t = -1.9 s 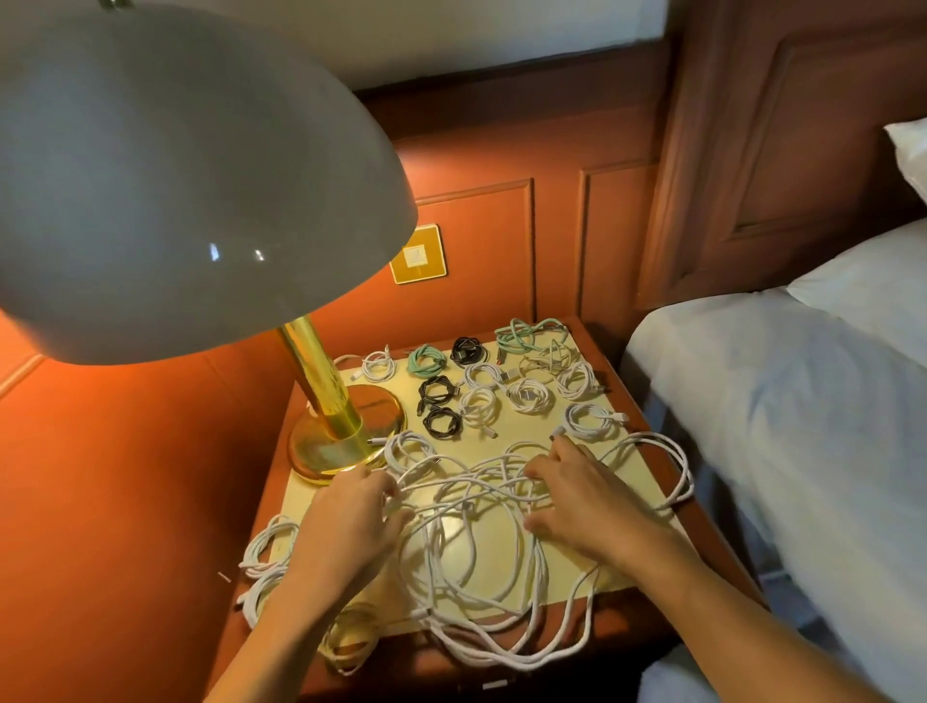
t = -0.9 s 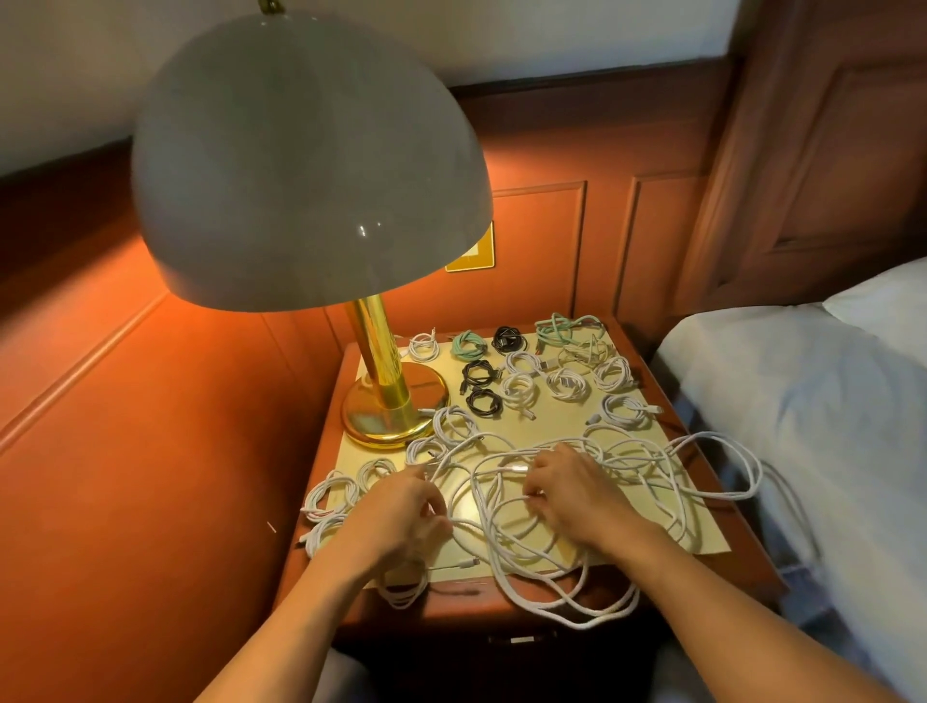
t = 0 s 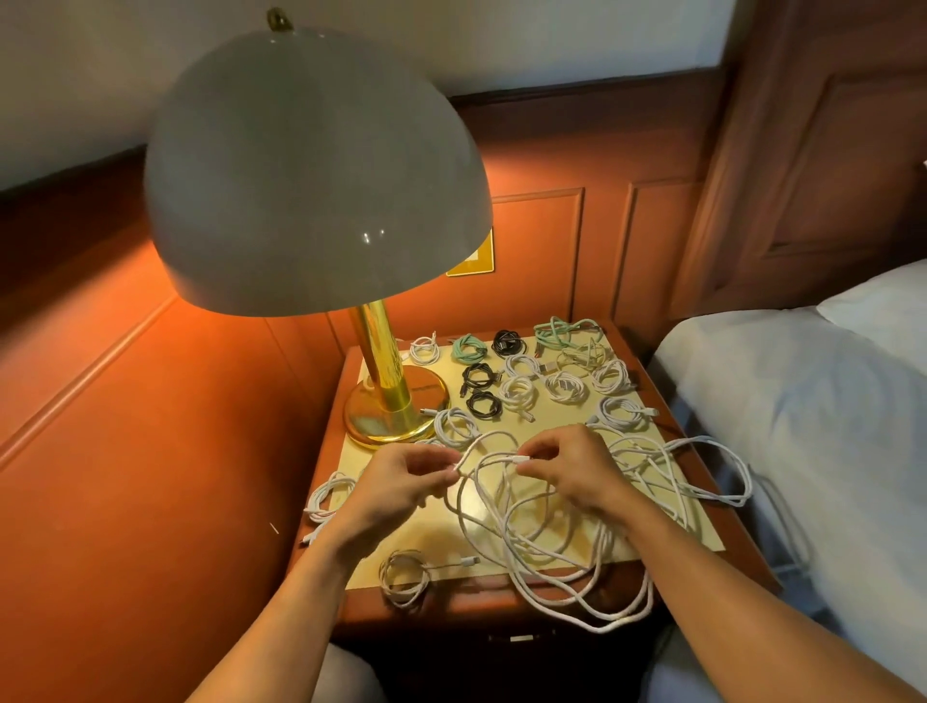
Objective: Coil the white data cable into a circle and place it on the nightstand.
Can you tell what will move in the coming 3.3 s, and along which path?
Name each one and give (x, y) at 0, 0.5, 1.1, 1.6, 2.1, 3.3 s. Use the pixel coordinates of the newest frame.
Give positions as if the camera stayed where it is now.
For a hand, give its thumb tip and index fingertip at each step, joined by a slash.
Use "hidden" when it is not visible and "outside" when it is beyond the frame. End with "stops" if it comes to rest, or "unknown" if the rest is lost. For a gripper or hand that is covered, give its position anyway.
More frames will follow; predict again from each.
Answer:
long white data cable: (550, 515) (545, 522) (541, 520) (545, 539) (521, 509) (528, 511)
left hand: (454, 474)/(461, 460) (465, 477)/(465, 469) (433, 435)/(443, 436) (442, 435)/(448, 425) (348, 441)/(350, 406) (320, 393)/(329, 430)
right hand: (513, 467)/(517, 457) (511, 456)/(505, 447) (507, 462)/(526, 424) (509, 462)/(505, 435) (540, 505)/(531, 504) (501, 457)/(495, 451)

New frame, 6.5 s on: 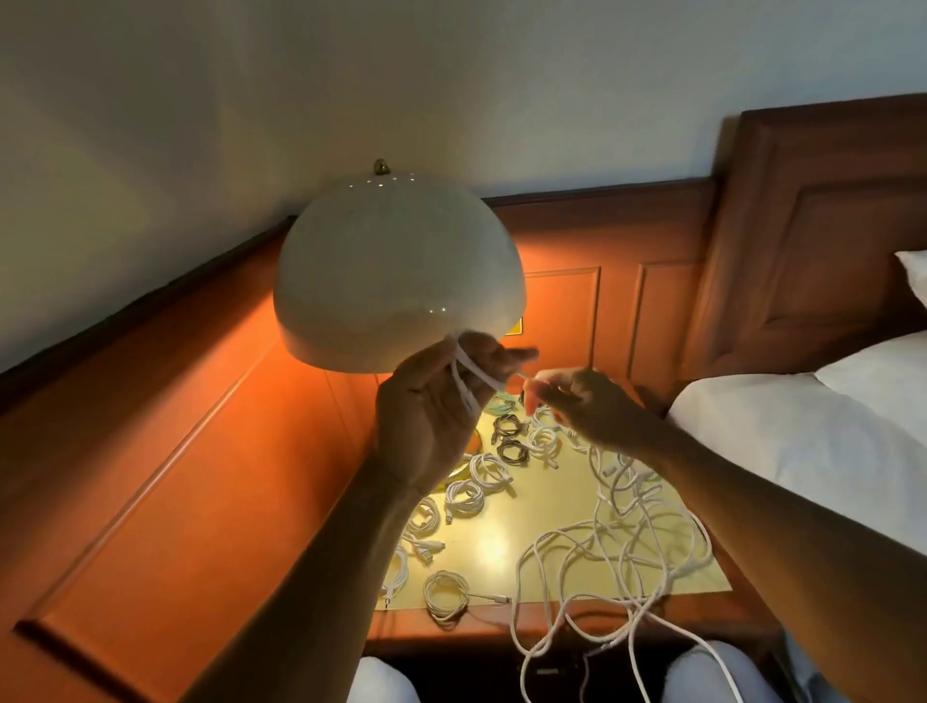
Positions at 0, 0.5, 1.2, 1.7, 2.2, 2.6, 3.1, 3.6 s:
long white data cable: (608, 529) (611, 542) (606, 524) (604, 538) (611, 528) (567, 520) (562, 541) (577, 545)
right hand: (526, 382)/(531, 414) (559, 452)/(549, 444) (531, 376)/(544, 393) (553, 456)/(565, 464) (545, 372)/(536, 376) (538, 406)/(538, 424) (569, 508)/(569, 529) (571, 425)/(571, 435)

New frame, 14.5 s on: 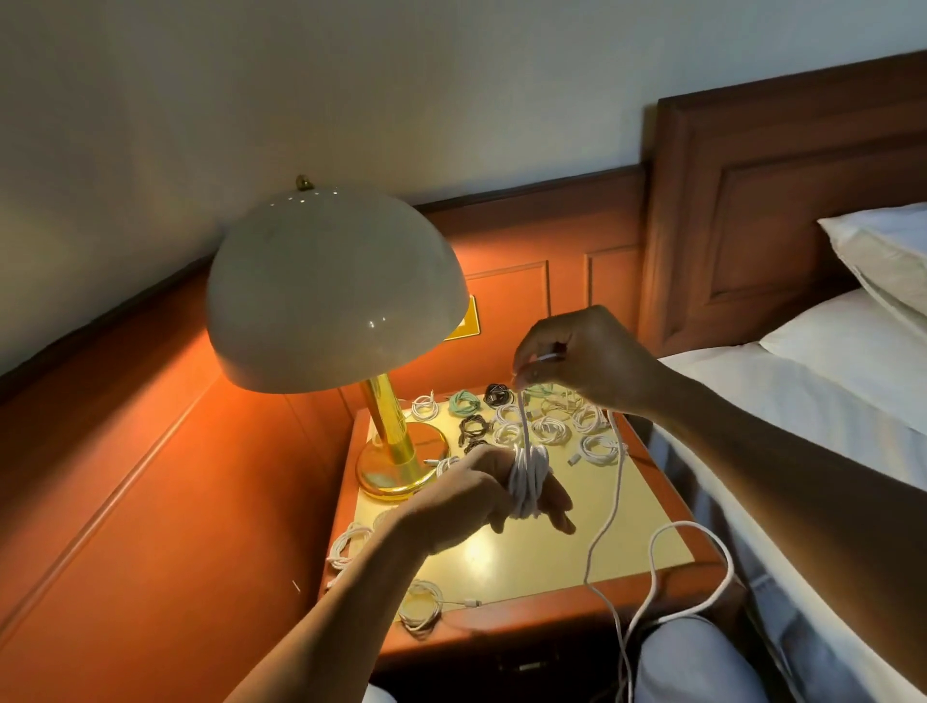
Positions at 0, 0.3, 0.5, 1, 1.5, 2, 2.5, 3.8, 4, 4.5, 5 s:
long white data cable: (529, 478) (493, 449) (468, 422) (463, 449) (492, 489) (469, 471) (437, 455) (518, 495) (510, 478) (447, 443) (511, 477)
right hand: (511, 385)/(514, 375) (500, 408)/(500, 416) (496, 447)/(491, 468) (494, 459)/(489, 457) (493, 452)/(489, 447) (493, 465)/(479, 464) (498, 517)/(503, 529) (548, 478)/(529, 459) (534, 484)/(524, 486) (535, 503)/(531, 507) (540, 445)/(539, 427)

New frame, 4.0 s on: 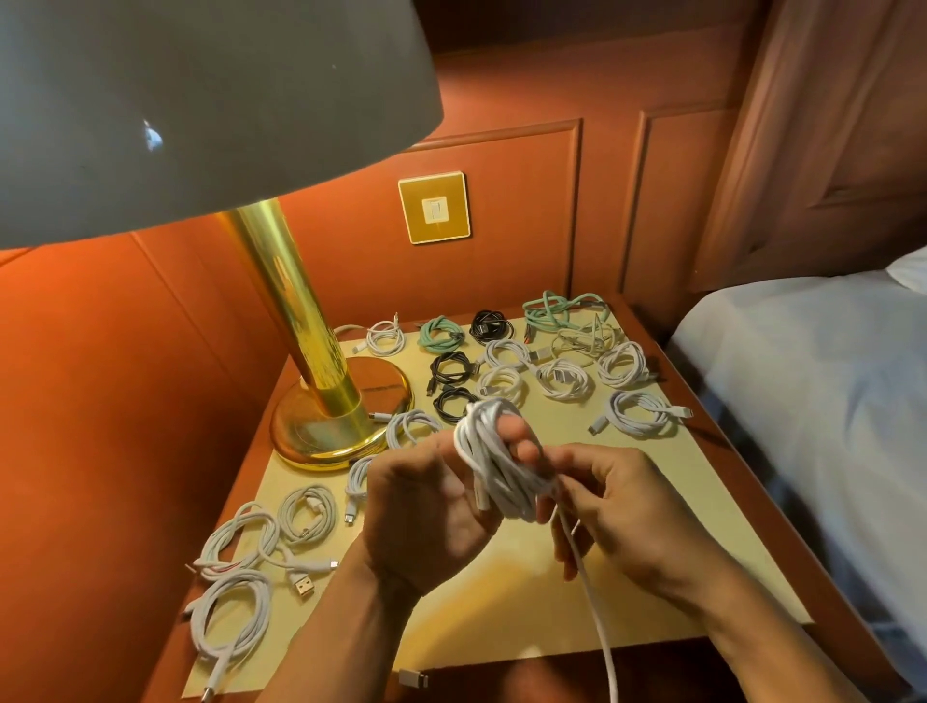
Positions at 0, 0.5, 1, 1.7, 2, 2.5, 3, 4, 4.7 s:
long white data cable: (498, 459) (386, 392) (499, 461) (481, 462) (430, 414) (452, 414) (507, 470) (432, 415) (533, 477)
left hand: (484, 476)/(525, 428) (396, 441)/(421, 352) (482, 507)/(533, 475) (456, 494)/(529, 449) (422, 433)/(469, 363) (461, 478)/(498, 410) (490, 521)/(534, 511) (427, 447)/(451, 368) (510, 530)/(564, 525)
right hand: (540, 471)/(522, 474) (542, 521)/(535, 526) (563, 409)/(562, 374) (539, 443)/(517, 438) (503, 489)/(494, 517) (560, 493)/(550, 497) (567, 432)/(566, 406) (518, 533)/(539, 566) (568, 489)/(568, 466)

